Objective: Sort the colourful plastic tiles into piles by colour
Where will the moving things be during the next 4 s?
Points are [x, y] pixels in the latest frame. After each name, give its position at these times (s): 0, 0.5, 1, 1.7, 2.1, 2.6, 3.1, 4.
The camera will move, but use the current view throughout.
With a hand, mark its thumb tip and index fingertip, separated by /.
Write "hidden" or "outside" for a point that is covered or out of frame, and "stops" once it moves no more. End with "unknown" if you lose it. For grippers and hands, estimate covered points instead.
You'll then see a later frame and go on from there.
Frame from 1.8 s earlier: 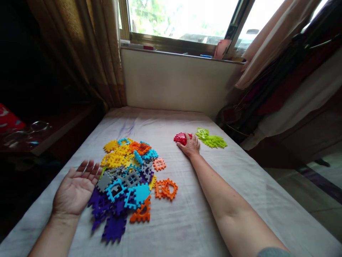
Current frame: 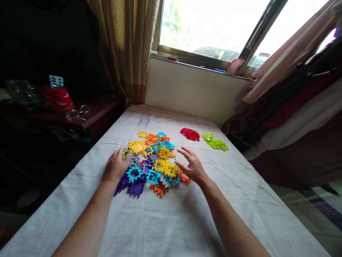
heap of mixed-colour tiles: [151, 164] [156, 163] [156, 161] [156, 160] [156, 160] [155, 160] [154, 157] [152, 159]
solid yellow tile: hidden [172, 164] [172, 164] [172, 164] [172, 164] [175, 166] [175, 166] [192, 162]
left hand: [131, 153]/[128, 149] [141, 161]/[138, 153] [156, 186]/[152, 164] [150, 178]/[147, 162] [161, 193]/[164, 177] [158, 184]/[157, 175] [172, 191]/[175, 182] unknown
right hand: [175, 164]/[174, 153] [178, 172]/[178, 162] [185, 177]/[180, 171] [185, 175]/[181, 172] [186, 175]/[181, 173] [182, 176]/[180, 167] [179, 173]/[179, 167] [187, 161]/[188, 157]

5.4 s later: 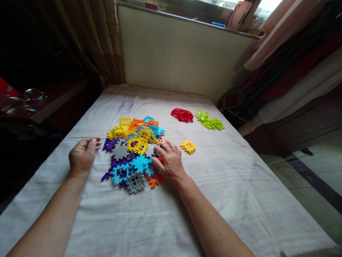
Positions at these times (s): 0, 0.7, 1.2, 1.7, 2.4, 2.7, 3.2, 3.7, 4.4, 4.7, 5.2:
solid yellow tile: hidden hidden [158, 158] [177, 143] [185, 140] [193, 135] [193, 135] [193, 135] hidden hidden hidden
yellow cut-out tile: hidden hidden hidden [147, 146] [147, 146] [147, 146] [151, 145] [160, 137] [196, 142] stops
yellow frame tile: hidden hidden hidden [125, 149] [125, 149] [125, 149] [125, 149] [125, 149] [125, 149] [125, 149] [129, 136]
left hand: [95, 140]/[98, 139] [96, 140]/[99, 140] [96, 140]/[100, 140] [96, 141]/[99, 140] [96, 141]/[100, 140] [97, 141]/[101, 140] [97, 141]/[101, 140] [98, 141]/[101, 140] [144, 196]/[148, 167] [147, 168]/[148, 155] [126, 142]/[126, 138]
right hand: [154, 158]/[154, 148] [168, 154]/[163, 150] [159, 158]/[160, 151] [182, 144]/[182, 143] [184, 144]/[186, 138] [170, 140]/[168, 136] [161, 146]/[159, 145] [165, 139]/[165, 139] [159, 176]/[161, 156] [150, 165]/[154, 149] [173, 140]/[169, 140]

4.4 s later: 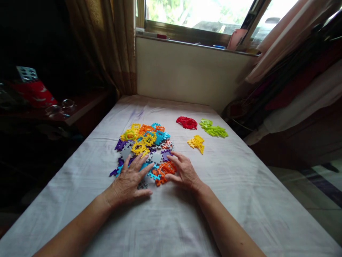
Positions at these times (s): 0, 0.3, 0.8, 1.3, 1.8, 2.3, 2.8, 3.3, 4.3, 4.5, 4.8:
yellow frame tile: [140, 148] [140, 148] [139, 138] [163, 141] [193, 136] [192, 136] [192, 136] hidden hidden hidden hidden
yellow cut-out tile: [149, 139] [149, 139] [149, 139] [149, 139] [149, 139] [149, 139] [156, 134] [195, 138] [191, 135] hidden hidden
yellow frame tile: hidden hidden hidden hidden hidden hidden hidden [151, 135] [157, 131] [170, 127] [196, 134]
left hand: [150, 193]/[154, 166] [153, 167]/[154, 156] [136, 143]/[135, 140] [158, 144]/[158, 144] [114, 136]/[113, 134] [115, 139]/[114, 138] [115, 140]/[116, 139] [115, 140]/[116, 140] [116, 141]/[117, 140] [116, 141]/[116, 140] [116, 140]/[116, 143]
right hand: [164, 175]/[166, 157] [156, 165]/[160, 151] [177, 144]/[174, 144] [166, 146]/[165, 146] [196, 134]/[195, 139] [165, 136]/[163, 130] [154, 137]/[156, 130] [192, 135]/[198, 135] [160, 134]/[160, 132] [175, 128]/[174, 128] [200, 134]/[201, 134]

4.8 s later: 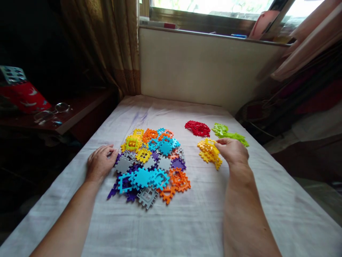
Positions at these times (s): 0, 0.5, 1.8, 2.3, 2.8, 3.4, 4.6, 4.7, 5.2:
yellow frame tile: [211, 144] [203, 148] hidden hidden hidden hidden hidden hidden hidden
yellow frame tile: hidden hidden [132, 144] [132, 144] [132, 144] [132, 144] [140, 150] [141, 150] [151, 165]
left hand: [116, 151]/[115, 153] [115, 150]/[115, 156] [116, 151]/[114, 156] [126, 149]/[125, 140] [129, 151]/[130, 160] [124, 153]/[120, 145] unknown
right hand: [216, 145]/[217, 144] [156, 152]/[156, 146] [210, 152]/[214, 153] [186, 153]/[191, 160] [185, 152]/[188, 158] [183, 153]/[185, 157] [184, 158]/[184, 161] [183, 163]/[182, 165] [175, 179]/[172, 169]

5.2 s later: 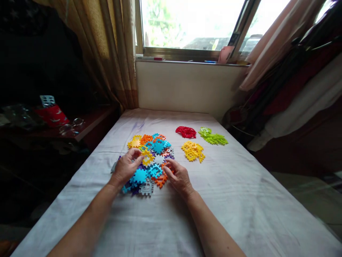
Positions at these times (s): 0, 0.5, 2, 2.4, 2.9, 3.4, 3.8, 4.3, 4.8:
yellow frame tile: [146, 158] [195, 154] [195, 151] hidden hidden hidden hidden hidden hidden
yellow frame tile: hidden hidden [161, 146] [187, 153] [191, 151] hidden hidden hidden hidden
solid yellow tile: [136, 143] [136, 143] [136, 143] [136, 143] [136, 142] [172, 146] [188, 150] stops
left hand: [141, 155]/[139, 155] [148, 158]/[148, 152] [158, 144]/[156, 145] [171, 152]/[170, 150] [135, 148]/[133, 142] [170, 151]/[168, 142] [189, 155]/[184, 147] [157, 145]/[152, 141] [144, 141]/[145, 140]
right hand: [165, 168]/[163, 162] [196, 154]/[197, 152] [192, 154]/[190, 151] [192, 154]/[190, 156] [204, 153]/[202, 154] [211, 153]/[208, 153] [211, 152]/[207, 153] [207, 154]/[205, 154] [206, 153]/[205, 154]

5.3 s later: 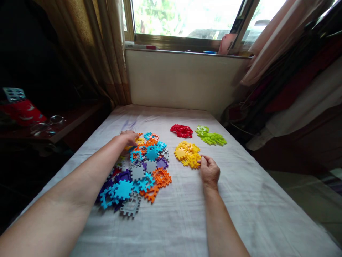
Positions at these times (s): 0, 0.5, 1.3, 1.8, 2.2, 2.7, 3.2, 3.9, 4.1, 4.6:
yellow cut-out tile: [137, 137] [146, 135] [190, 151] hidden hidden hidden hidden hidden hidden hidden
yellow cut-out tile: hidden hidden [126, 142] [131, 141] [180, 157] [188, 154] [190, 154] hidden hidden hidden
yellow cut-out tile: hidden hidden hidden hidden [128, 147] [128, 147] [126, 145] [120, 142] [147, 144] [191, 155]
left hand: [137, 146]/[139, 138] [145, 134]/[144, 133] [127, 146]/[124, 141] [136, 145]/[131, 139] [177, 167]/[178, 154] [174, 158]/[174, 143] [127, 150]/[124, 148] [122, 142]/[121, 141] [144, 144]/[144, 143] [152, 142]/[151, 140]
right hand: [202, 157]/[200, 157] [202, 155]/[199, 154] [198, 157]/[198, 153] [204, 156]/[201, 155] [186, 156]/[184, 155] [194, 154]/[193, 152] [199, 157]/[196, 154] [198, 156]/[195, 154] [194, 155]/[192, 153] [194, 154]/[190, 157]

